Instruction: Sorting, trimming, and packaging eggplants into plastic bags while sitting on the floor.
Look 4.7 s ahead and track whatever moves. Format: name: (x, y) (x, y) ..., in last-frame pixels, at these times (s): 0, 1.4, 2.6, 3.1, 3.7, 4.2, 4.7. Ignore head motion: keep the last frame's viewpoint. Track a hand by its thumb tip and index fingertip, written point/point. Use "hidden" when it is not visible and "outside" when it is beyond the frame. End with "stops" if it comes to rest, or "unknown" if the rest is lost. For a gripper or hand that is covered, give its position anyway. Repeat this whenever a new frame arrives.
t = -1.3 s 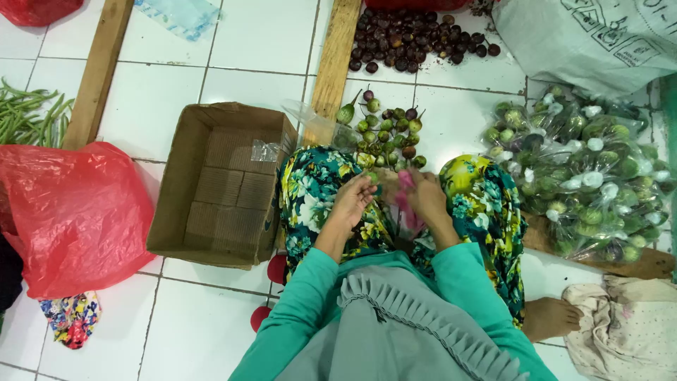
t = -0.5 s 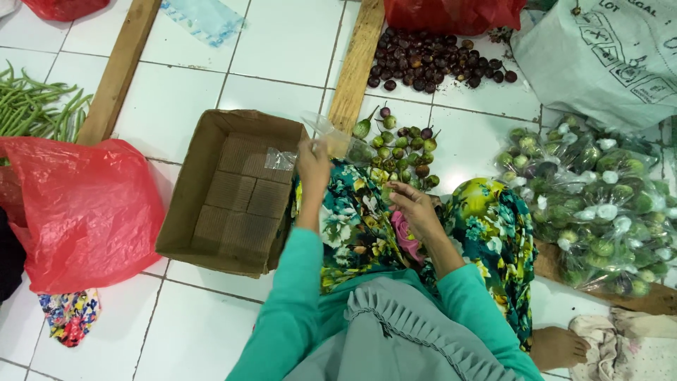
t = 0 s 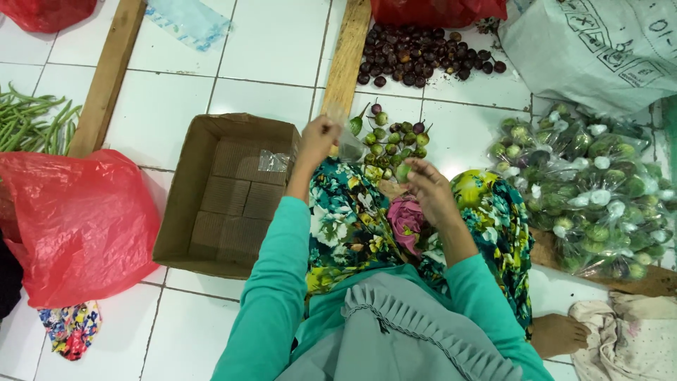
pink cloth: (405, 221) (405, 221) (433, 195) (446, 184) (414, 192) stops
small clear plastic bag: (345, 135) (359, 135) (346, 121) stops
left hand: (337, 126)/(335, 131) (349, 132)/(341, 133) (391, 147)/(397, 138) (403, 186)/(408, 175) (396, 180)/(399, 177) (403, 189)/(391, 170) (406, 189)/(388, 154)
right hand: (411, 175)/(408, 162) (381, 139)/(368, 133) (443, 180)/(443, 175) (467, 165)/(457, 155) (410, 178)/(410, 164) (413, 177)/(413, 165) (412, 192)/(408, 165)

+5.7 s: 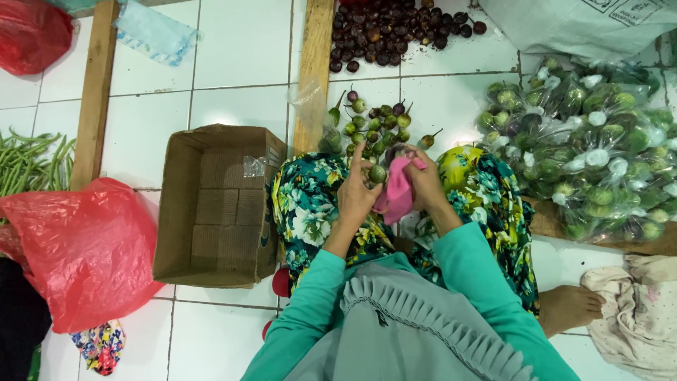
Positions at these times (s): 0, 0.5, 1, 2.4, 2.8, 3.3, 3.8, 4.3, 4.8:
pink cloth: (398, 186) (398, 188) (394, 188) (385, 189) (386, 198) (399, 211) (393, 215) stops
small clear plastic bag: (315, 119) (315, 119) (315, 119) (315, 119) (315, 119) (315, 119) (315, 119) (318, 115) (344, 120)
round green eggplant: (377, 174) (380, 175) (377, 173) (368, 184) (370, 185) (359, 187) (379, 178) (381, 177) (398, 146)
left hand: (381, 186)/(359, 143) (386, 184)/(355, 141) (384, 182)/(370, 155) (383, 188)/(371, 172) (382, 193)/(369, 175) (367, 194)/(357, 179) (378, 183)/(370, 166) (309, 104)/(303, 99) (350, 133)/(346, 129)
right hand: (404, 168)/(398, 147) (406, 170)/(396, 149) (401, 164)/(398, 158) (385, 179)/(383, 164) (384, 179)/(385, 162) (402, 203)/(396, 183) (389, 170)/(382, 172) (394, 167)/(388, 169) (423, 138)/(413, 137)

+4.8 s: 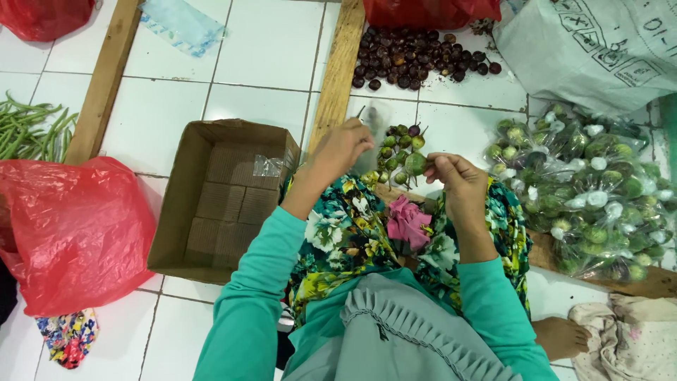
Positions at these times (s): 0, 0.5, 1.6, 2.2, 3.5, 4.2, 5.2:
small clear plastic bag: (369, 132) (398, 176) (397, 171) (391, 196) (406, 227) (383, 248) (384, 230)
round green eggplant: (415, 163) (407, 175) hidden hidden hidden hidden hidden
left hand: (371, 145)/(368, 141) (395, 189)/(391, 185) (397, 208)/(374, 156) (407, 212)/(417, 216) (407, 228)/(400, 244) (402, 246)/(393, 256) (388, 220)/(386, 235)
right hand: (440, 159)/(430, 158) (416, 168)/(415, 162) (389, 188)/(391, 180) (408, 202)/(428, 149) (413, 209)/(415, 202) (414, 246)/(404, 225) (399, 239)/(399, 241)

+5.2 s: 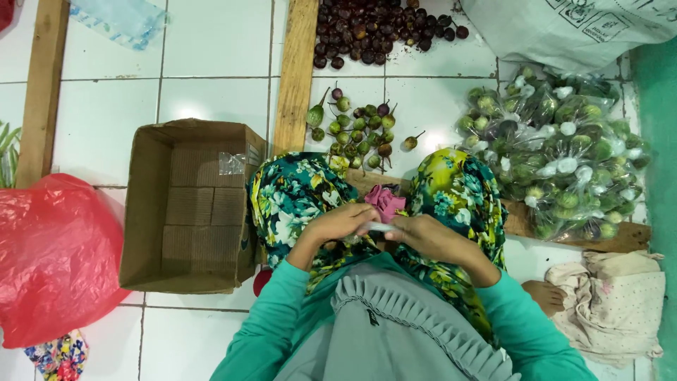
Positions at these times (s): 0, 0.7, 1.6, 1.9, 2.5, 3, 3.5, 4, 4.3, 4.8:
small clear plastic bag: (372, 229) (360, 176) (371, 166) (374, 165) (406, 165) (449, 156) (514, 95) (504, 113) hidden hidden
large white woven sack: (559, 34) (559, 34) (559, 34) (559, 34) (559, 34) (559, 34) (559, 34) (559, 34) (559, 34) outside
left hand: (375, 215)/(375, 229) (356, 167)/(360, 155) (369, 161)/(369, 160) (369, 156)/(371, 156) (399, 164)/(404, 157) (447, 164)/(451, 147) (501, 112)/(507, 80) (484, 132)/(497, 102) (545, 58)/(558, 49) outside
right hand: (389, 236)/(389, 236) (370, 166)/(363, 166) (377, 164)/(377, 146) (381, 162)/(384, 133) (411, 157)/(417, 153) (458, 153)/(458, 138) (537, 98)/(540, 87) (525, 116)/(529, 99) outside outside

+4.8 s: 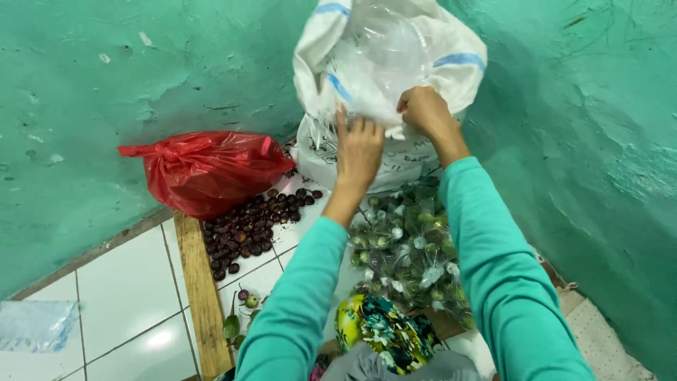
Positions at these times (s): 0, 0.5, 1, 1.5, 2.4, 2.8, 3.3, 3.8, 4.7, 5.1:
pink cloth: outside outside outside outside outside outside (373, 364) (346, 351) (345, 370) (370, 334)
large white woven sack: (386, 85) (391, 103) (396, 180) stops
small clear plastic bag: hidden (401, 71) (378, 175) (279, 370) outside stops
round pale green eggplant: hidden hidden hidden hidden (312, 315) (312, 316) (311, 316) outside outside outside
left hand: (373, 134)/(376, 128) (377, 215)/(387, 203) (369, 226)/(368, 215) (281, 364)/(285, 356) (285, 341)/(281, 332) (307, 315)/(301, 301) (315, 319)/(305, 311) outside/(307, 371) outside outside
right hand: (409, 107)/(401, 103) (396, 95)/(398, 88) (393, 206)/(390, 207) outside outside outside (362, 357)/(357, 345) (322, 367)/(322, 353) outside/(319, 366) (353, 338)/(348, 333)

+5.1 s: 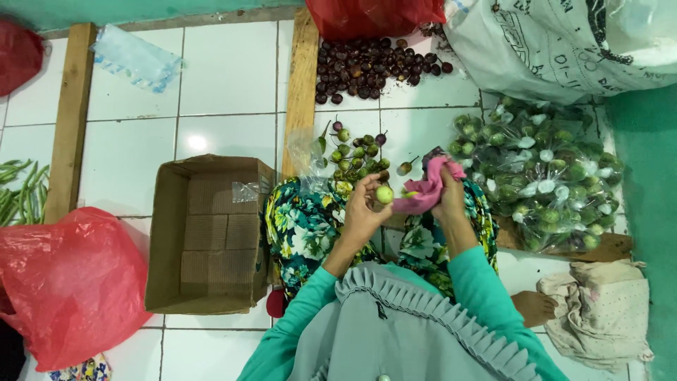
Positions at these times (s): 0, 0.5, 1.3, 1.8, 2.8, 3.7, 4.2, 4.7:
pink cloth: (428, 185) (392, 202) (400, 207) (390, 208) (414, 193) (389, 209) (427, 192) (400, 211)
round pale green eggplant: (384, 194) (375, 200) (378, 195) (369, 201) (371, 191) (375, 202) (378, 205) (376, 219)
left hand: (393, 205)/(381, 173) (389, 211)/(367, 169) (381, 204)/(372, 186) (377, 201)/(367, 194) (379, 202)/(366, 186) (384, 210)/(372, 192) (388, 215)/(371, 200) (387, 227)/(369, 214)
right hand: (441, 164)/(433, 162) (394, 180)/(391, 179) (408, 183)/(406, 180) (391, 194)/(391, 193) (409, 189)/(410, 161) (388, 204)/(389, 189) (433, 180)/(428, 180) (404, 200)/(406, 193)

